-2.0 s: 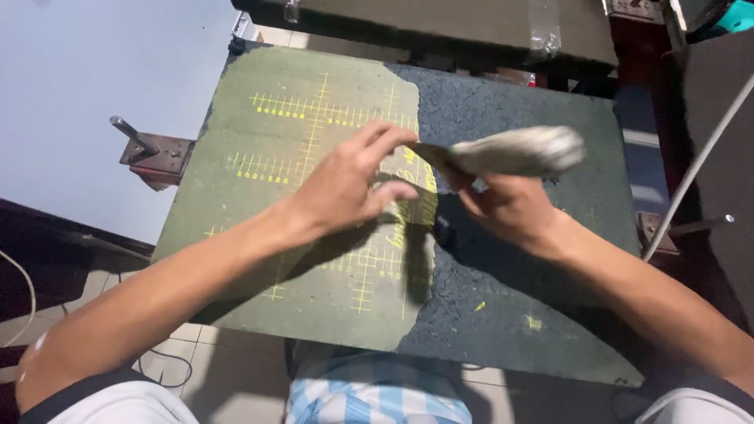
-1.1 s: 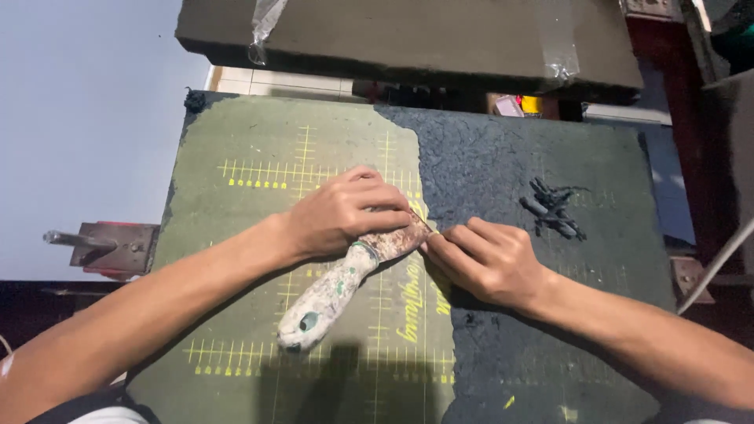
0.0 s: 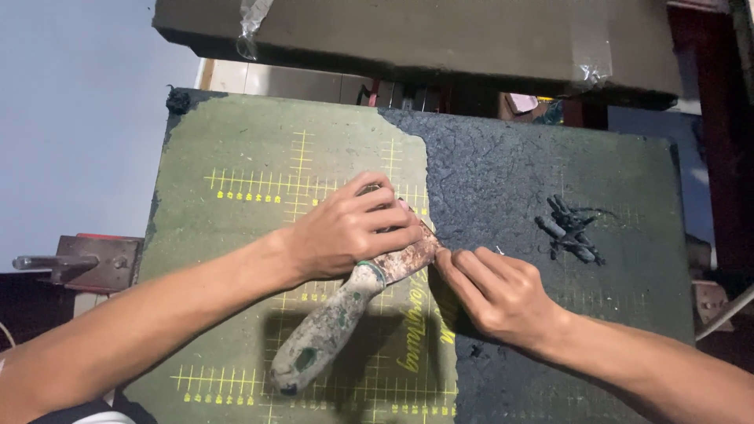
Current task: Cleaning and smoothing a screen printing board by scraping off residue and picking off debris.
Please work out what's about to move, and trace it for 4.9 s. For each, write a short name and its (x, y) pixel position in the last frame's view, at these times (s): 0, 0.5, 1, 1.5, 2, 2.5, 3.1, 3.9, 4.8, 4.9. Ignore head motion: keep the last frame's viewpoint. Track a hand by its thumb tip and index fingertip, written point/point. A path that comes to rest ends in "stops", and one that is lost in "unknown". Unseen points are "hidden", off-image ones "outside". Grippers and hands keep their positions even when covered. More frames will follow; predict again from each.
paint-stained putty knife with a white handle: (358, 290) (357, 290) (361, 276) (360, 287) (366, 277) (368, 288) (370, 268) (369, 281) (379, 271) (371, 283)
left hand: (414, 241)/(416, 234) (415, 239)/(416, 236) (414, 228)/(410, 227) (410, 231)/(411, 233) (416, 219)/(409, 220) (410, 229)/(409, 230) (422, 217)/(420, 218) (411, 219)/(412, 225) (421, 211)/(413, 214) (415, 217)/(412, 221)
right hand: (444, 263)/(444, 262) (452, 268)/(444, 263) (446, 258)/(441, 253) (450, 261)/(443, 261) (456, 255)/(445, 248) (451, 258)/(443, 256) (457, 246)/(448, 246) (455, 264)/(451, 260) (456, 237)/(442, 231) (456, 245)/(446, 243)

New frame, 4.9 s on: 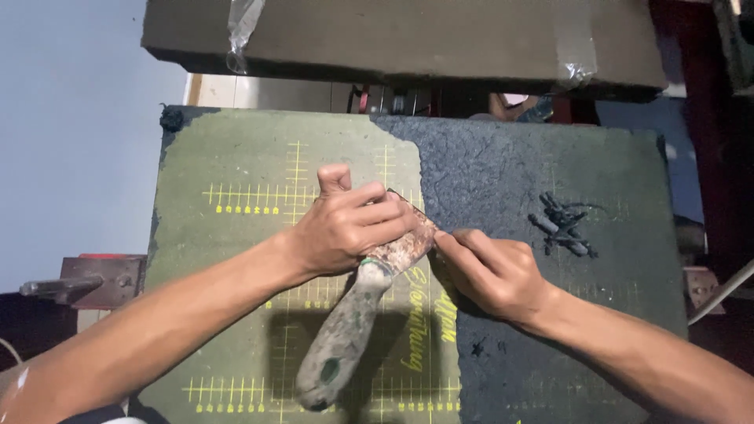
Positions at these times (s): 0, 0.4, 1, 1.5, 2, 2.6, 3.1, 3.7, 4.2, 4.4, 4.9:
paint-stained putty knife with a white handle: (369, 289) (374, 288) (375, 279) (376, 284) (376, 277) (378, 284) (379, 269) (377, 276) (378, 260) (380, 260) (370, 276)
left hand: (409, 223)/(406, 226) (404, 226)/(401, 229) (405, 215)/(399, 218) (402, 222)/(400, 223) (402, 209)/(395, 217) (401, 213)/(395, 224) (406, 206)/(400, 212) (400, 216)/(395, 222) (404, 200)/(404, 208) (411, 201)/(411, 207) (397, 211)/(396, 221)
right hand: (450, 247)/(440, 246) (443, 251)/(436, 248) (449, 242)/(435, 233) (444, 244)/(436, 239) (448, 237)/(435, 233) (450, 240)/(436, 240) (451, 228)/(434, 230) (446, 231)/(434, 236) (450, 224)/(434, 230) (449, 222)/(437, 228) (439, 229)/(430, 237)

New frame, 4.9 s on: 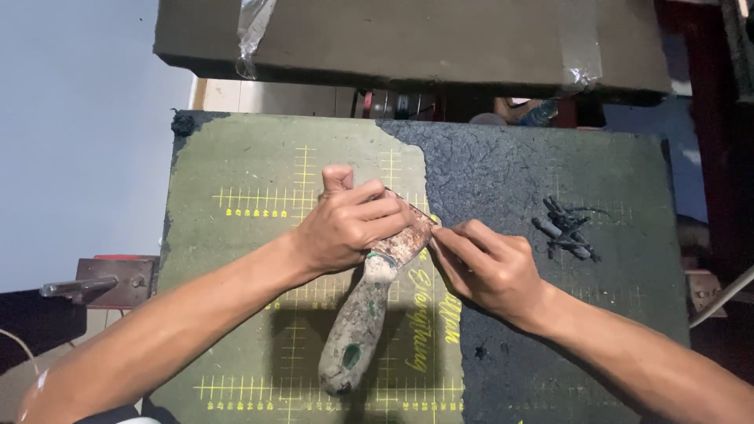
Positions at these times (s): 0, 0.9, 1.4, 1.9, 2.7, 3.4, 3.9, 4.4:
paint-stained putty knife with a white handle: (376, 279) (385, 258) (369, 262) (376, 265) (381, 253) (374, 258) (379, 252) (380, 249)
left hand: (403, 216)/(402, 225) (410, 202)/(408, 210) (415, 214)/(412, 215) (408, 213)/(403, 218) (412, 203)/(409, 206) (415, 215)/(407, 217) (410, 215)/(408, 211) (409, 197)/(411, 204)
right hand: (443, 233)/(435, 241) (455, 229)/(442, 231) (474, 220)/(469, 196) (443, 226)/(435, 235) (449, 221)/(439, 226) stops

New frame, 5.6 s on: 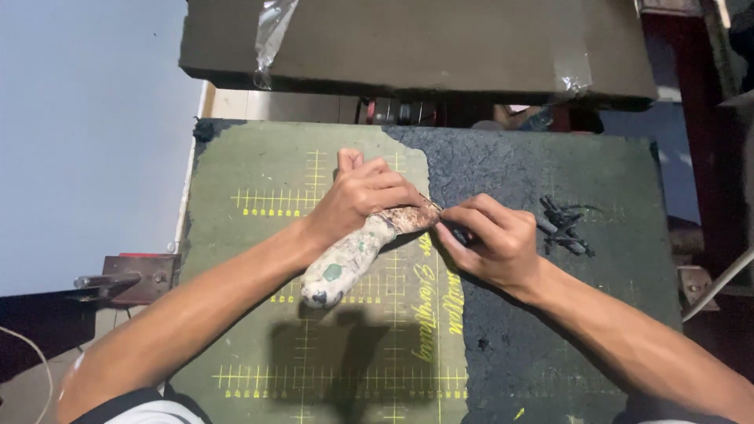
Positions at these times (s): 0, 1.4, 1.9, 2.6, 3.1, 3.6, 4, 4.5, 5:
paint-stained putty knife with a white handle: (370, 237) (386, 222) (377, 234) (382, 227) (388, 218) (376, 226) (379, 223) (382, 213) (366, 205)
left hand: (423, 216)/(422, 208) (433, 199)/(421, 192) (411, 213)/(414, 200) (416, 201)/(417, 196) (429, 198)/(421, 194) (420, 204)/(416, 198) (422, 196)/(413, 195) (434, 195)/(424, 191) (419, 196)/(419, 182)
right hand: (438, 220)/(440, 217) (449, 206)/(442, 208) (441, 219)/(440, 222) (447, 214)/(440, 218) (451, 208)/(445, 211) (439, 214)/(450, 208) (445, 212)/(441, 215) stops

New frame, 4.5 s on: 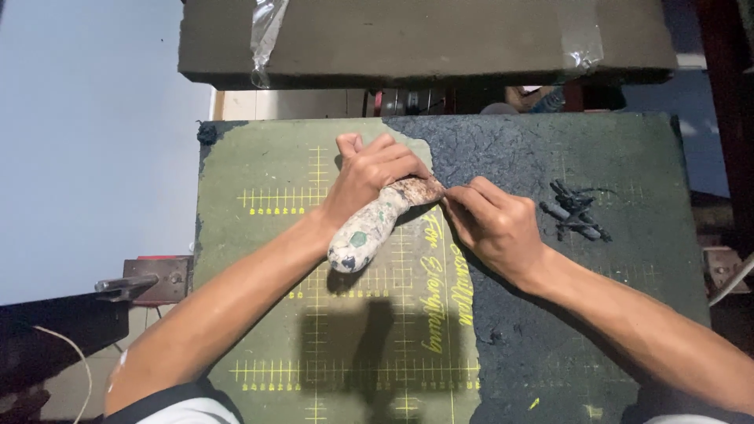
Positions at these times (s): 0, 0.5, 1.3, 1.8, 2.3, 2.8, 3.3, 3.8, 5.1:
paint-stained putty knife with a white handle: (385, 206) (367, 199) (380, 204) (385, 205) (377, 205) (379, 196) (380, 203) (379, 200) (380, 195)
left hand: (436, 185)/(427, 181) (418, 187)/(420, 173) (425, 169)/(419, 174) (438, 179)/(426, 177) (422, 171)/(417, 175) (437, 182)/(425, 176) stops

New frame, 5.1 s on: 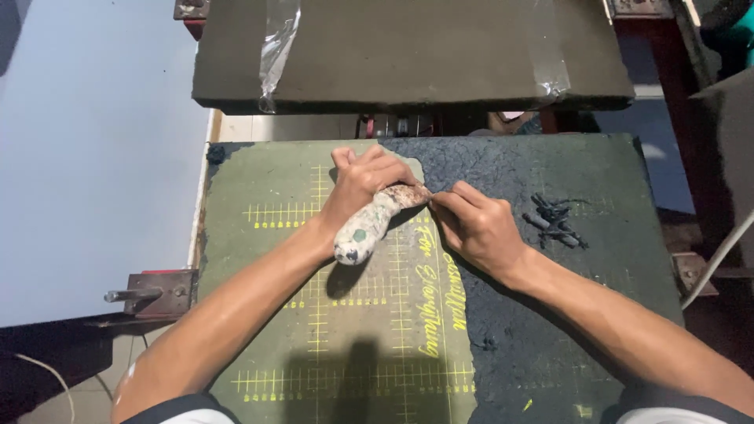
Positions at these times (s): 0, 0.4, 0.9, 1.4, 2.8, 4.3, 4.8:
paint-stained putty knife with a white handle: (378, 207) (365, 194) (362, 208) (383, 248) (413, 339) (426, 354) (437, 350)
left hand: (426, 194)/(414, 191) (418, 186)/(414, 168) (419, 188)/(416, 167) (436, 235)/(423, 219) (423, 285)/(431, 273) (421, 289)/(430, 284) (430, 280)/(433, 275)
right hand: (439, 207)/(433, 205) (441, 190)/(441, 181) (479, 161)/(467, 149) (437, 208)/(432, 216) (456, 298)/(456, 295) (465, 295)/(460, 295) (465, 290)/(459, 287)

